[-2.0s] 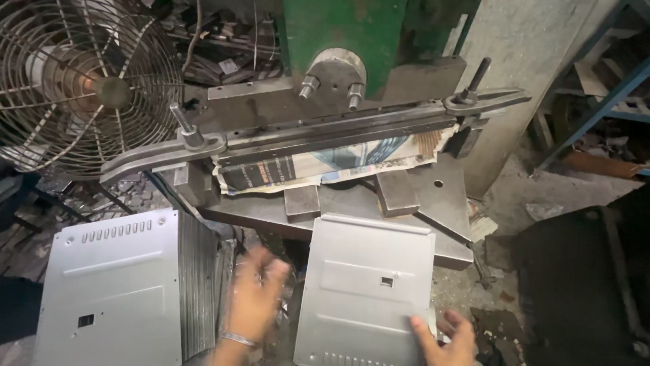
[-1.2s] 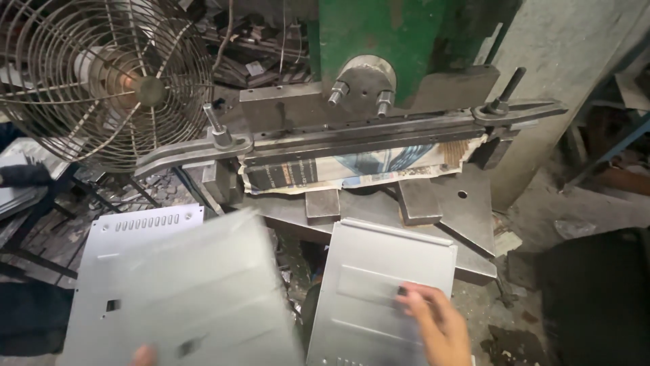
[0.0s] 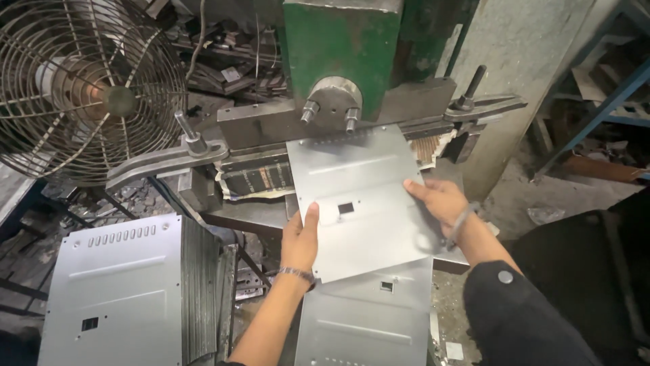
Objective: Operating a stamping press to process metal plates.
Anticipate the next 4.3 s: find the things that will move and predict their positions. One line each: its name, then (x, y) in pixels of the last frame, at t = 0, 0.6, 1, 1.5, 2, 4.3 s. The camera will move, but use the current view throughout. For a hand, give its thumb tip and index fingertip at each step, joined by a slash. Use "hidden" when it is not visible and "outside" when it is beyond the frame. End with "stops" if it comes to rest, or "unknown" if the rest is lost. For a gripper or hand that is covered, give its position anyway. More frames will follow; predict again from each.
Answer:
grey vented metal plate: (362, 201) (358, 313) (357, 211) (362, 199) (365, 202) (353, 330)
left hand: (314, 206)/(320, 207) (295, 269)/(295, 238) (307, 220)/(316, 219) (306, 200)/(310, 199) (307, 202)/(314, 200) unknown
right hand: (408, 183)/(408, 191) (375, 273)/(385, 255) (411, 200)/(405, 210) (408, 181)/(414, 187) (409, 182)/(415, 189) (374, 289)/(368, 288)

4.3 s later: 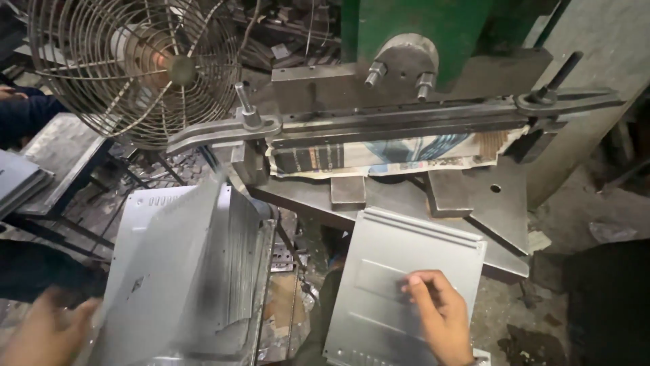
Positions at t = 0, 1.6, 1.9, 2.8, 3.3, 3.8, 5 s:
grey vented metal plate: hidden (417, 300) (413, 225) (426, 187) (435, 199) (417, 263) (417, 186)
right hand: (415, 281)/(409, 280) (493, 334)/(486, 326) (481, 227)/(461, 225) (477, 180)/(469, 183) (461, 175)/(477, 141) (434, 238)/(436, 241) (464, 170)/(451, 178)

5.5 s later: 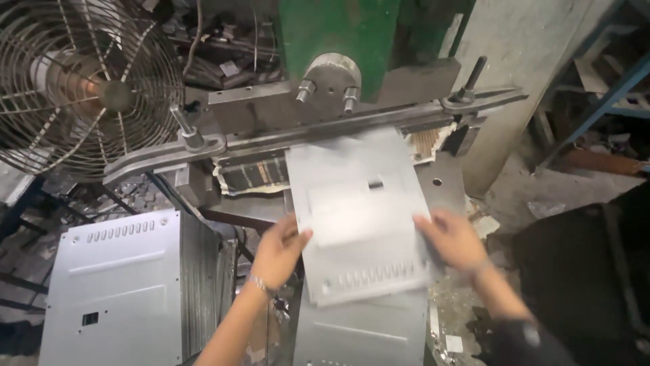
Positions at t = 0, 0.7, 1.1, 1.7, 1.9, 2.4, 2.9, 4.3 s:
grey vented metal plate: (361, 213) (366, 292) (366, 293) (365, 294) (365, 295) (367, 285) (371, 294) (364, 310)
grey vented metal plate: (114, 292) (114, 292) (114, 292) (114, 292) (114, 292) (114, 292) (114, 292) (64, 309)
left hand: (306, 229)/(302, 211) (323, 265)/(301, 250) (326, 260)/(299, 244) (322, 256)/(311, 246) (323, 256)/(315, 247) (325, 241)/(318, 246) (328, 250)/(324, 251) (8, 328)/(5, 297)
right hand: (419, 220)/(422, 216) (409, 301)/(443, 275) (413, 296)/(436, 278) (409, 268)/(413, 266) (411, 268)/(407, 266) (412, 251)/(408, 256) (421, 265)/(413, 263) (349, 302)/(334, 296)

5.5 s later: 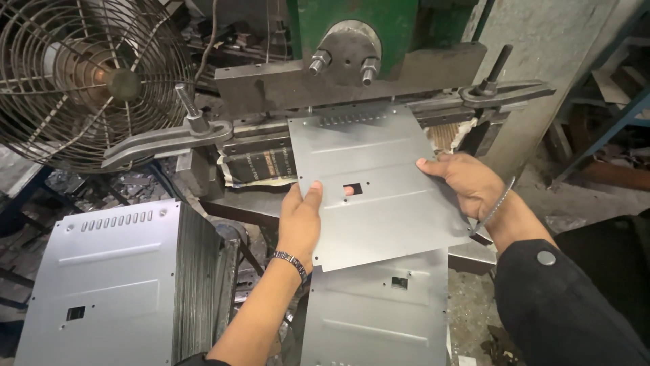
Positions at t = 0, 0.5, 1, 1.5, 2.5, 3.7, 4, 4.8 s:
grey vented metal plate: (368, 183) (373, 185) (370, 269) (374, 185) (381, 184) (369, 302) (368, 309) (368, 309)
grey vented metal plate: (104, 288) (104, 288) (104, 288) (104, 288) (104, 288) (104, 288) (104, 288) (277, 224)
left hand: (317, 182)/(329, 176) (317, 188)/(330, 187) (298, 256)/(295, 232) (308, 168)/(310, 193) (311, 167)/(315, 189) (311, 284)/(297, 276) (104, 235)/(96, 236) unknown
right hand: (420, 161)/(417, 169) (421, 162)/(414, 167) (360, 245)/(358, 204) (418, 146)/(406, 153) (413, 147)/(407, 159) (418, 279)/(463, 260) (444, 281)/(464, 261) (392, 248)/(374, 247)

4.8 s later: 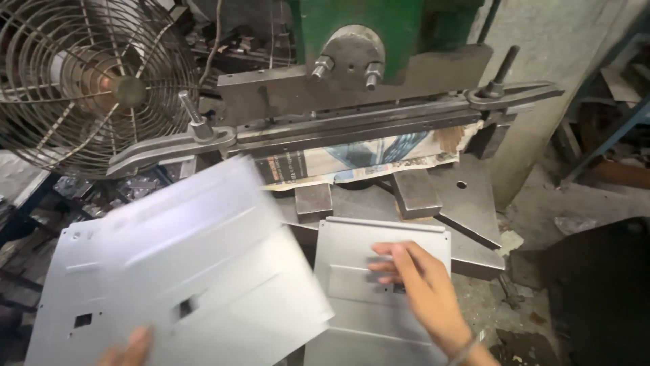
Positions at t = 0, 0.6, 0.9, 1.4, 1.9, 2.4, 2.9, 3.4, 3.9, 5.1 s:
grey vented metal plate: (278, 225) (381, 186) (383, 185) (392, 259) (383, 285) (376, 185) (383, 183) (386, 185) (373, 191) (378, 296)
grey vented metal plate: (81, 300) (81, 300) (81, 300) (81, 300) (81, 300) (81, 300) (81, 300) (81, 300) (81, 300) (108, 290)
right hand: (401, 246)/(382, 245) (440, 162)/(431, 173) (441, 163)/(435, 172) (368, 226)/(358, 161) (430, 244)/(430, 256) (443, 163)/(435, 168) (445, 157)/(437, 164) (442, 158)/(438, 164) (441, 195)/(441, 198) (482, 319)/(498, 312)

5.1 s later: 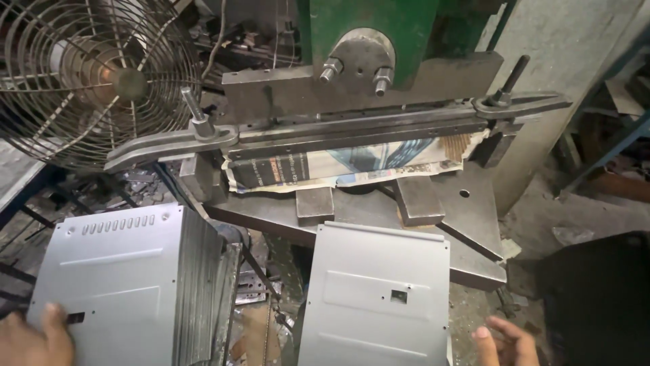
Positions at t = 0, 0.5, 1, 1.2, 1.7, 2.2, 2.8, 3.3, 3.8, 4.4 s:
grey vented metal plate: (105, 292) (155, 280) (255, 257) (328, 240) (386, 197) (388, 199) (386, 322) (387, 207) (387, 196) (393, 197)
right hand: (482, 330)/(498, 324) (424, 313)/(422, 301) (392, 236)/(366, 250) (403, 214)/(386, 228) (443, 184)/(440, 195) (441, 185)/(437, 194) (376, 289)/(387, 263) (438, 172)/(427, 181) (433, 162)/(426, 171) (437, 162)/(427, 174)

